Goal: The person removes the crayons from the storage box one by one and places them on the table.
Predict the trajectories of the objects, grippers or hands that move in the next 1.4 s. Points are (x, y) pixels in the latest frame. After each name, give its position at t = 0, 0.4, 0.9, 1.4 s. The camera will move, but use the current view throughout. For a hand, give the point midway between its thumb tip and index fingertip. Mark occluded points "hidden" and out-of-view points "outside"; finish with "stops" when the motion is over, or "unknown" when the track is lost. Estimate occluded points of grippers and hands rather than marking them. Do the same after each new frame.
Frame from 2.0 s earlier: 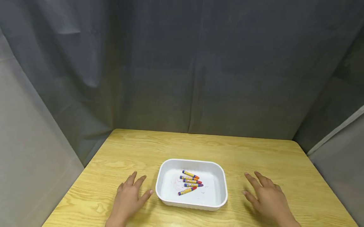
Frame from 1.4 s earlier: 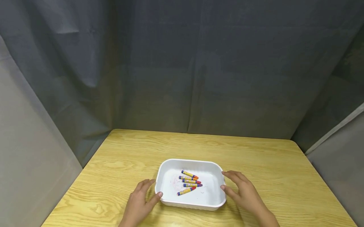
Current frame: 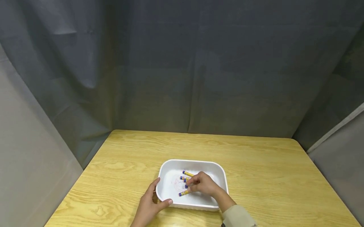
red crayon: (187, 192) (187, 191) (189, 188) (196, 185)
right hand: (193, 186) (194, 190) (194, 187) (201, 184)

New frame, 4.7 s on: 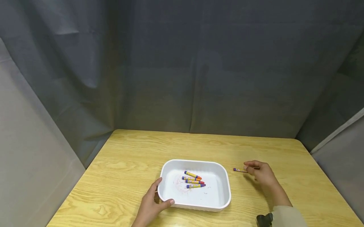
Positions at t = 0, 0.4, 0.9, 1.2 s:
right hand: (248, 163) (240, 164) (222, 168) (212, 170)

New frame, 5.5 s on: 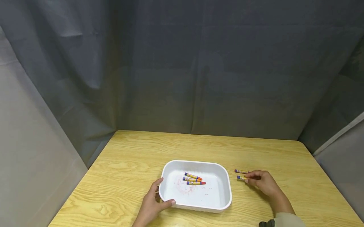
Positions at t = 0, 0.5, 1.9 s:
right hand: (248, 177) (248, 178) (216, 168)

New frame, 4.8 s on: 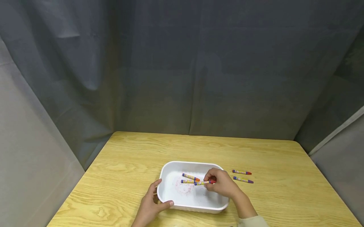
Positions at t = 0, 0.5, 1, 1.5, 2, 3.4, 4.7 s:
pinkish-red crayon: (205, 183) (216, 180) (233, 180) (246, 184) (246, 187) stops
right hand: (210, 182) (220, 180) (236, 179) (250, 182) (250, 185) (245, 178) (204, 170)

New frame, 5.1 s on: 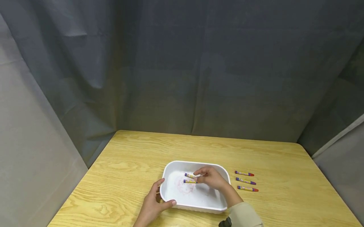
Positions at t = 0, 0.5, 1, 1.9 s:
light orange crayon: (192, 182) (192, 181) (193, 184) (201, 181)
right hand: (200, 176) (197, 179) (200, 184) (207, 180)

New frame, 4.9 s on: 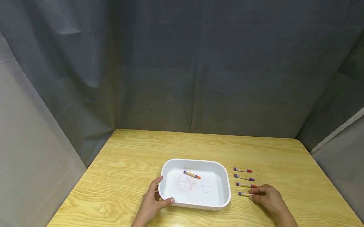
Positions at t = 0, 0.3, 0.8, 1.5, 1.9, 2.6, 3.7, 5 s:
red-orange crayon: (192, 175) (192, 175) (192, 175) (192, 175) (192, 175) (191, 177) (191, 173) (225, 187)
right hand: (252, 192) (255, 186) (238, 169) (205, 166) (197, 170) (195, 177) (197, 173) (229, 184)

